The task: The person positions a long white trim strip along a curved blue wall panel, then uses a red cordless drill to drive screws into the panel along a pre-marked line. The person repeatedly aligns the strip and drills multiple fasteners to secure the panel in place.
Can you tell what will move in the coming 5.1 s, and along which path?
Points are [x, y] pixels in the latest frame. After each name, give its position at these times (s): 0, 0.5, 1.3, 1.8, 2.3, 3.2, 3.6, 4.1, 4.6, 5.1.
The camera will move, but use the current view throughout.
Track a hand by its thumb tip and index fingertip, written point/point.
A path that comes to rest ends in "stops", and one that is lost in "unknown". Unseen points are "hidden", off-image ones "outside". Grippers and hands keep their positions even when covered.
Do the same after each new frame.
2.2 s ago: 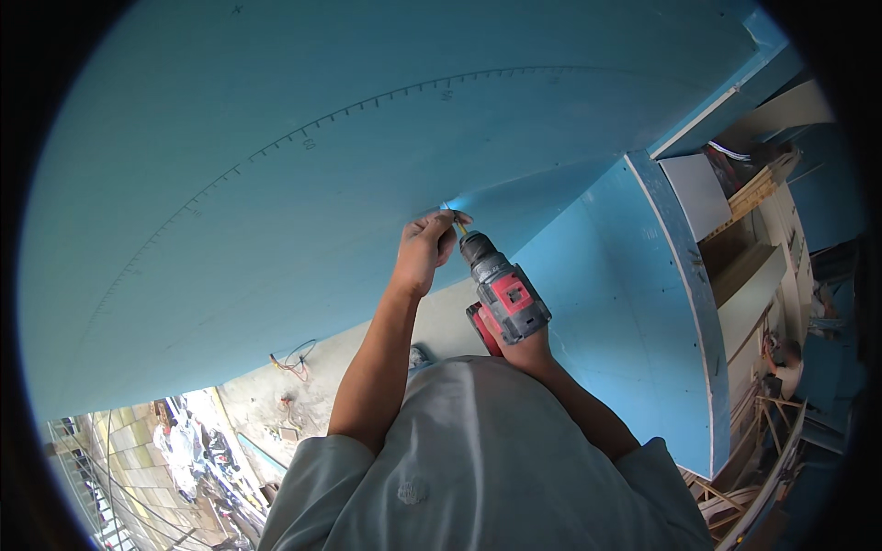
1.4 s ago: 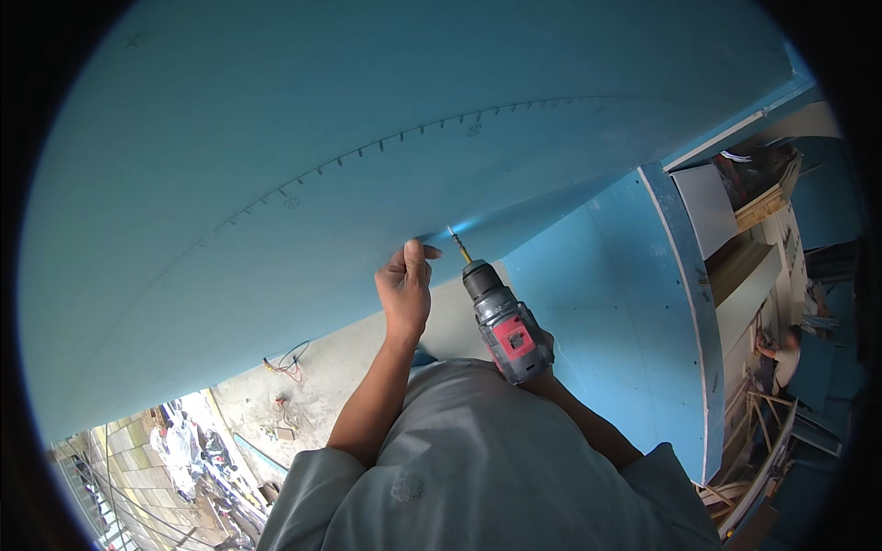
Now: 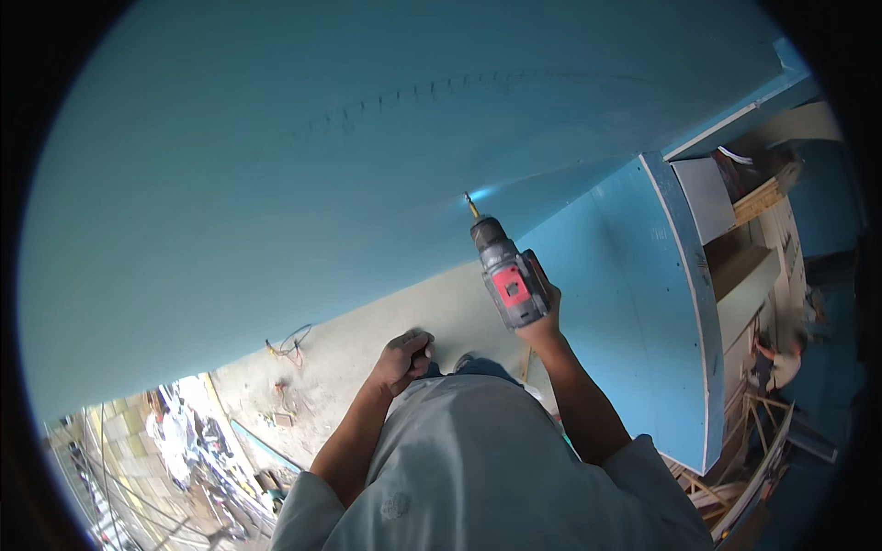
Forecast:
red and grey cordless drill: [509, 277] [495, 261] [451, 378] [410, 392] [375, 390] [384, 350] [396, 352] [387, 351] [380, 343] [384, 339]
small black screw: hidden hidden [381, 322] [328, 346] [298, 330] [305, 272] [321, 262] [315, 263] [307, 259] [307, 263]
left hand: [423, 335]/[429, 343] [427, 401]/[438, 404] [371, 300]/[390, 318] [332, 309]/[342, 329] [307, 293]/[324, 308] [322, 263]/[336, 268] [289, 271]/[307, 279] [293, 274]/[306, 285] [292, 275]/[306, 290] [318, 344]/[326, 346]
right hand: [499, 290]/[507, 271] [489, 272]/[494, 248] [440, 400]/[444, 375] [396, 410]/[398, 386] [360, 401]/[360, 390] [365, 361]/[369, 352] [383, 369]/[372, 353] [376, 364]/[371, 344] [376, 353]/[380, 333] [375, 351]/[383, 324]

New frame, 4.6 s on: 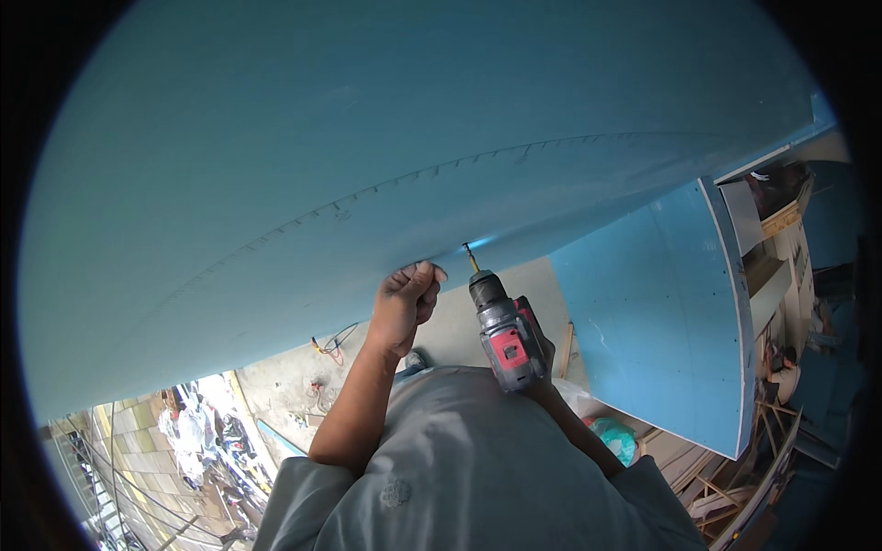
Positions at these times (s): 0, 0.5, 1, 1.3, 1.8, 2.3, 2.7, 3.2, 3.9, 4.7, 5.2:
red and grey cordless drill: [506, 336] [511, 332] [505, 377] [482, 406] [400, 408] [373, 408] [380, 399] [381, 401] [388, 401] [395, 388] [388, 403]
small black screw: hidden hidden hidden [410, 356] [332, 358] [299, 338] [303, 329] [300, 322] [318, 321] [321, 319] [309, 301]
left hand: [425, 263]/[439, 280] [430, 339]/[436, 341] [406, 338]/[423, 344] [395, 345]/[407, 356] [335, 330]/[343, 346] [309, 326]/[329, 335] [315, 320]/[333, 330] [287, 319]/[312, 330] [293, 327]/[321, 333] [331, 401]/[340, 406] [312, 439]/[323, 443]
right hand: [501, 346]/[506, 326] [499, 344]/[512, 316] [493, 395]/[499, 366] [471, 425]/[473, 408] [391, 426]/[402, 407] [353, 418]/[361, 412] [359, 411]/[367, 405] [362, 410]/[364, 403] [376, 408]/[376, 396] [384, 392]/[390, 381] [382, 419]/[381, 401]

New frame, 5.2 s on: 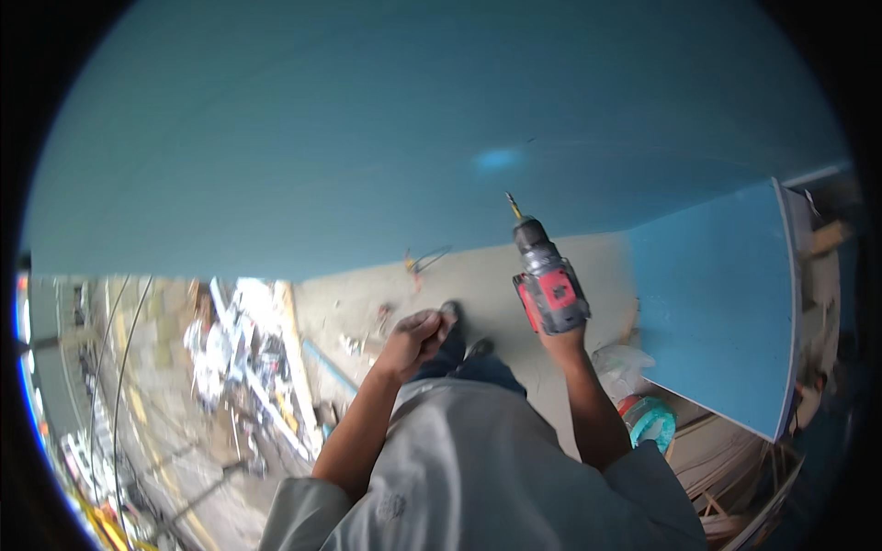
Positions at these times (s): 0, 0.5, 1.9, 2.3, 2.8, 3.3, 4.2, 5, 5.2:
red and grey cordless drill: [549, 281] [506, 377] [447, 278] [448, 278] [443, 294] [440, 283] [397, 352] [371, 353] [372, 351]
small black screw: hidden [439, 327] [429, 188] [426, 180] [421, 192] [423, 194] [442, 156] stops
small black screw: hidden hidden hidden hidden hidden hidden [356, 277] [322, 291] [327, 283]
left hand: [440, 320]/[451, 326] [425, 321]/[436, 318] [411, 182]/[420, 193] [406, 181]/[418, 194] [361, 189]/[380, 202] [361, 191]/[379, 204] [342, 260]/[354, 268] [312, 279]/[316, 286] [323, 274]/[322, 282]
right hand: [533, 300]/[543, 277] [497, 394]/[499, 370] [425, 292]/[434, 279] [421, 292]/[433, 272] [423, 299]/[434, 273] [435, 289]/[452, 262] [382, 365]/[392, 340] [360, 370]/[367, 346] [359, 368]/[369, 347]

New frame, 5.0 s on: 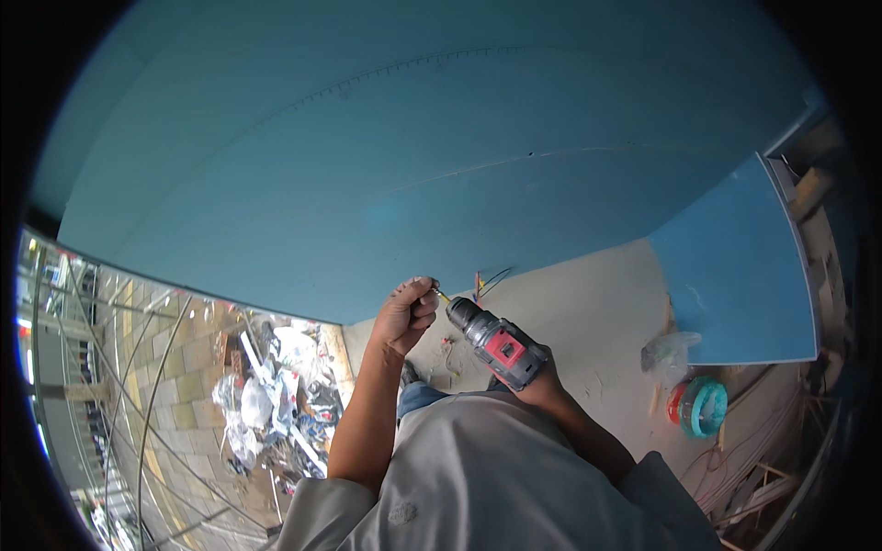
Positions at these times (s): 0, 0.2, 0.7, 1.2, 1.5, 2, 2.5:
red and grey cordless drill: [498, 344] [496, 343] [477, 305] [463, 293] [459, 295] [474, 316] [458, 294]
small black screw: [437, 289] [442, 281] [442, 218] [430, 211] [425, 206] [441, 230] [427, 213]
left hand: [423, 278]/[428, 286] [437, 272]/[435, 280] [437, 216]/[448, 227] [425, 209]/[435, 220] [398, 215]/[412, 228] [375, 219]/[391, 227] [378, 219]/[395, 226]
right hand: [486, 366]/[494, 338] [483, 365]/[493, 339] [453, 321]/[463, 307] [441, 308]/[454, 283] [437, 309]/[444, 300] [452, 334]/[462, 313] [450, 301]/[462, 276]

